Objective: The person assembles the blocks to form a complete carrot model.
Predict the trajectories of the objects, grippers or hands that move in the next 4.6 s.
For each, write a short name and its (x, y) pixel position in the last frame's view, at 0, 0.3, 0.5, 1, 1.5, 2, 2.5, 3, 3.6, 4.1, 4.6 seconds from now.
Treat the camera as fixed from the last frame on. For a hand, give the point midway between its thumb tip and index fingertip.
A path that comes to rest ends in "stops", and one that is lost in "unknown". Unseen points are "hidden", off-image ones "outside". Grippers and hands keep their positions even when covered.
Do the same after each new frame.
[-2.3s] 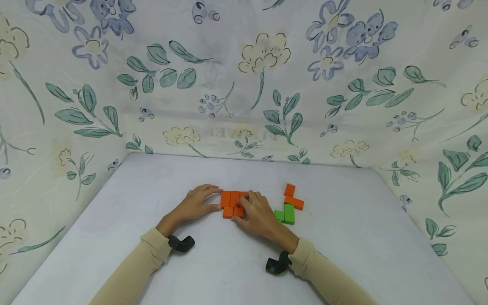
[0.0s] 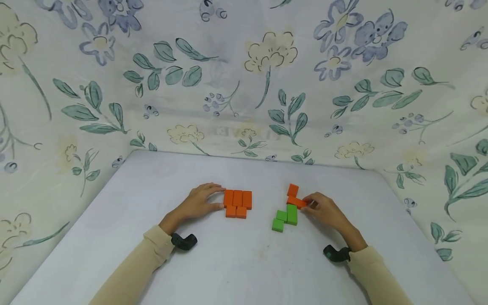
orange rectangular block: (297, 202) (298, 203) (298, 202) (291, 196) (268, 203) (246, 210) (238, 218) stops
right hand: (298, 207) (299, 205) (300, 205) (294, 200) (270, 206) (249, 213) (240, 220) stops

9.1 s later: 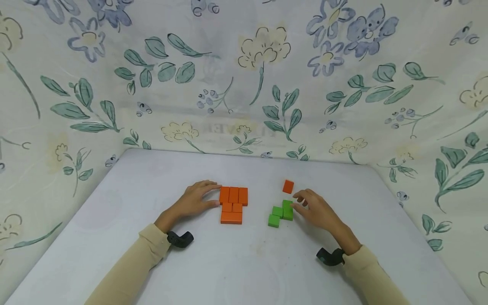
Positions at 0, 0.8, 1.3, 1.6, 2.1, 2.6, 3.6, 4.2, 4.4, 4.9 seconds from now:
orange triangular block: (288, 186) (286, 183) (282, 184) (280, 186) (279, 187) (280, 185) (262, 200) (239, 218) (231, 223) (230, 226)
right hand: (287, 203) (279, 185) (280, 188) (278, 189) (278, 190) (279, 189) (263, 202) (238, 219) (232, 224) (230, 226)

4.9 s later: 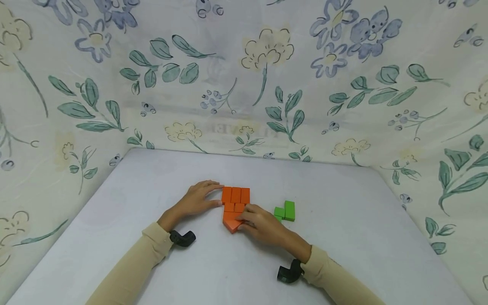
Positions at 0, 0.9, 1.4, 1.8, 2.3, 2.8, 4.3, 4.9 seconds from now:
green rectangular block: (290, 211) (290, 211) (290, 211) (289, 212) (289, 213) (286, 210) (292, 211) (291, 195)
right hand: (232, 225) (232, 225) (234, 225) (257, 212) (275, 215) (271, 212) (292, 210) (292, 198)

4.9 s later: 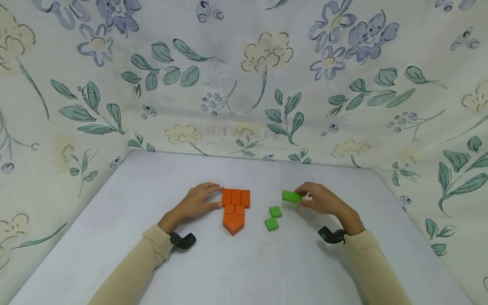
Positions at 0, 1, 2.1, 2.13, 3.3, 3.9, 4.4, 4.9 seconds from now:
green rectangular block: (291, 197) (252, 169) (236, 183) stops
right hand: (292, 200) (251, 172) (234, 182) (234, 182) (235, 186) (235, 185) (239, 181) (261, 194)

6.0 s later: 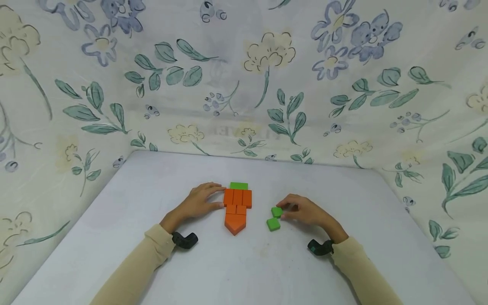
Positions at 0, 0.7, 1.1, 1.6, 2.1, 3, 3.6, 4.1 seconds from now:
green square block: (277, 212) (277, 211) (277, 211) (275, 192) (260, 180) (250, 181) stops
right hand: (274, 212) (275, 213) (275, 211) (272, 193) (258, 181) (247, 181) stops

